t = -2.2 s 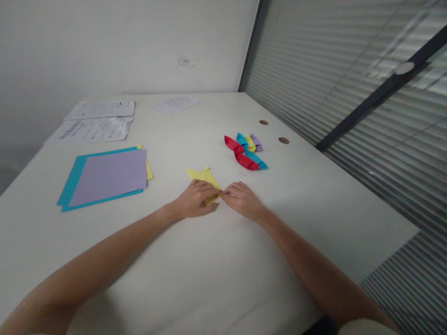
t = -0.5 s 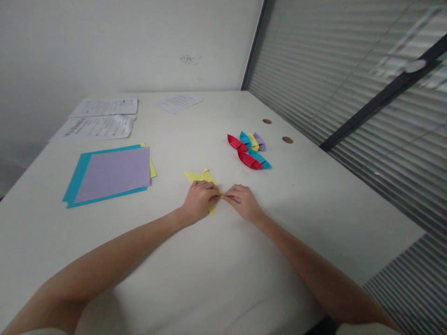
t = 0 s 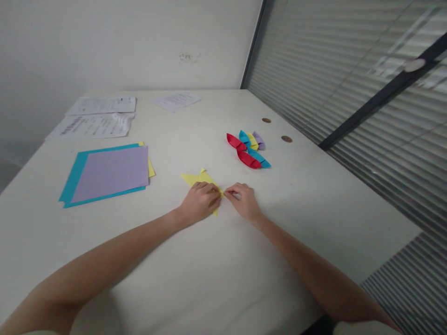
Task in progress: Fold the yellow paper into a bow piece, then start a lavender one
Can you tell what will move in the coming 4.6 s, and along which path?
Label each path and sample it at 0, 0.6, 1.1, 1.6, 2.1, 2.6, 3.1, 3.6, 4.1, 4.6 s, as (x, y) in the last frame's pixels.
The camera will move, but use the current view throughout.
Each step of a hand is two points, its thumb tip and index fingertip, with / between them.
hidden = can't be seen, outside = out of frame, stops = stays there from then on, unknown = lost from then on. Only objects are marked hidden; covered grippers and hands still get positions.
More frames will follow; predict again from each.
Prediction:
yellow folded origami paper: (205, 187) (205, 188) (205, 187) (206, 187) (206, 187) (206, 187) (205, 187) (205, 187) (208, 182) (214, 179)
right hand: (224, 192)/(224, 195) (225, 191)/(225, 194) (225, 191)/(225, 194) (230, 190)/(223, 189) (229, 197)/(220, 193) (233, 198)/(221, 192) (237, 200)/(223, 192) (237, 202)/(220, 194) (225, 203)/(222, 199) (225, 194)/(215, 189)

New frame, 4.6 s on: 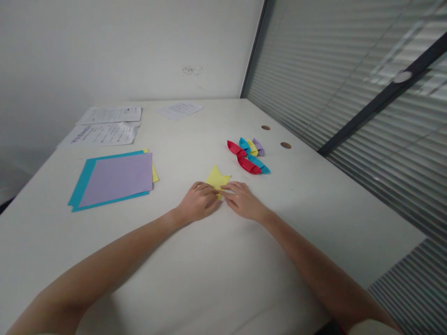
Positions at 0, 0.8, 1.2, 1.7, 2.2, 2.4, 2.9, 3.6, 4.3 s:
yellow folded origami paper: (216, 184) (221, 189) (223, 194) (222, 198) (221, 198) (223, 199) (223, 201) (225, 200) (226, 197)
left hand: (219, 201)/(218, 200) (225, 209)/(224, 196) (226, 208)/(218, 195) (220, 207)/(219, 198) (222, 208)/(218, 198) (218, 205)/(218, 199) (214, 195)/(216, 196) (216, 197)/(220, 189) (218, 200)/(217, 199)
right hand: (227, 198)/(217, 193) (226, 195)/(225, 193) (224, 204)/(221, 198) (234, 201)/(220, 197) (228, 201)/(223, 197) (228, 198)/(225, 198) (226, 196)/(226, 198) (226, 191)/(230, 195) (228, 189)/(233, 193)

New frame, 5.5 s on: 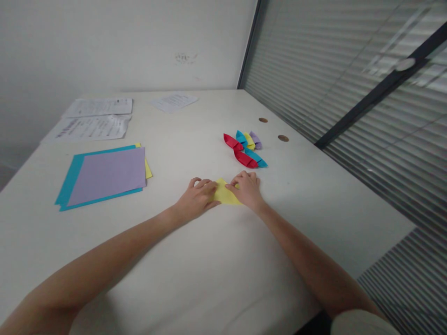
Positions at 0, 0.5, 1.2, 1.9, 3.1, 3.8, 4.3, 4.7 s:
left hand: (219, 203)/(217, 193) (220, 204)/(220, 193) (221, 208)/(223, 191) (219, 203)/(221, 191) (214, 201)/(223, 195) (211, 197)/(213, 197) (210, 190)/(210, 191) (210, 189)/(205, 187)
right hand: (226, 183)/(231, 188) (226, 183)/(232, 187) (234, 186)/(227, 183) (229, 207)/(230, 191) (241, 194)/(233, 191) (237, 197)/(233, 197) (235, 189)/(234, 190) (235, 190)/(236, 190)

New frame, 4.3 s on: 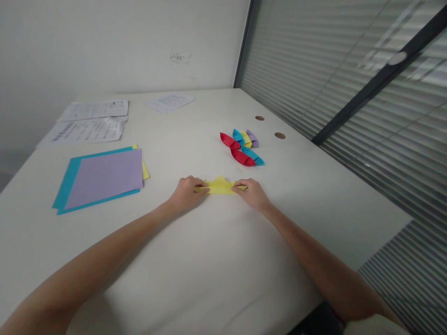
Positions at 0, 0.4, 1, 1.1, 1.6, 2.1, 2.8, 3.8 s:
left hand: (207, 189)/(207, 190) (207, 187)/(202, 186) (206, 188)/(207, 183) (206, 188)/(207, 183) (206, 188)/(207, 182) (210, 197)/(212, 200) (228, 218)/(221, 194) (235, 228)/(228, 193)
right hand: (233, 187)/(232, 188) (233, 188)/(233, 189) (233, 187)/(232, 181) (233, 187)/(232, 178) (232, 187)/(231, 182) (231, 187)/(231, 182) (232, 186)/(232, 182) (233, 186)/(235, 177)

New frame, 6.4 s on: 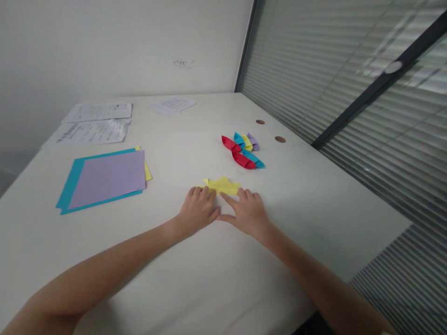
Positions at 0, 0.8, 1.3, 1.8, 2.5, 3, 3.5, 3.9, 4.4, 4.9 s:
yellow folded origami paper: (223, 187) (223, 187) (224, 187) (223, 186) (222, 188) (222, 190) (224, 194) (224, 192) (216, 182) (214, 183)
left hand: (219, 207)/(215, 196) (220, 205)/(212, 194) (214, 197)/(213, 192) (211, 191)/(212, 191) (210, 185)/(211, 186) (212, 192)/(209, 189) (214, 195)/(215, 191) (217, 192)/(214, 196) (209, 174)/(210, 175) (212, 178)/(212, 180)
right hand: (217, 216)/(223, 193) (238, 199)/(236, 192) (237, 194)/(239, 196) (236, 194)/(235, 194) (234, 186)/(233, 187) (232, 188)/(232, 188) (231, 197)/(233, 196) (233, 192)/(235, 195) (225, 186)/(227, 190) (223, 189)/(224, 192)

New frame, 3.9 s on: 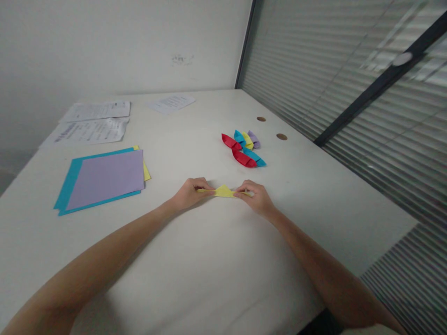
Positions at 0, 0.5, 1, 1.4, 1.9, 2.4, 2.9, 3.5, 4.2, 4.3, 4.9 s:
yellow folded origami paper: (224, 192) (215, 181) (213, 182) (216, 183) (215, 182) (217, 181) (215, 183) (211, 180) (207, 182) (207, 184) (210, 181)
left hand: (217, 192)/(213, 195) (208, 174)/(209, 174) (212, 178)/(212, 180) (209, 174)/(212, 175) (208, 173)/(210, 176) (217, 185)/(215, 185) (222, 191)/(220, 191) (220, 188)/(219, 188) (218, 188)/(216, 186) (216, 185)/(212, 185) (203, 170)/(202, 172)
right hand: (233, 192)/(235, 195) (225, 186)/(227, 189) (223, 188)/(224, 192) (223, 189)/(222, 193) (224, 189)/(222, 192) (224, 188)/(223, 193) (222, 190)/(221, 194) (223, 188)/(223, 194) stops

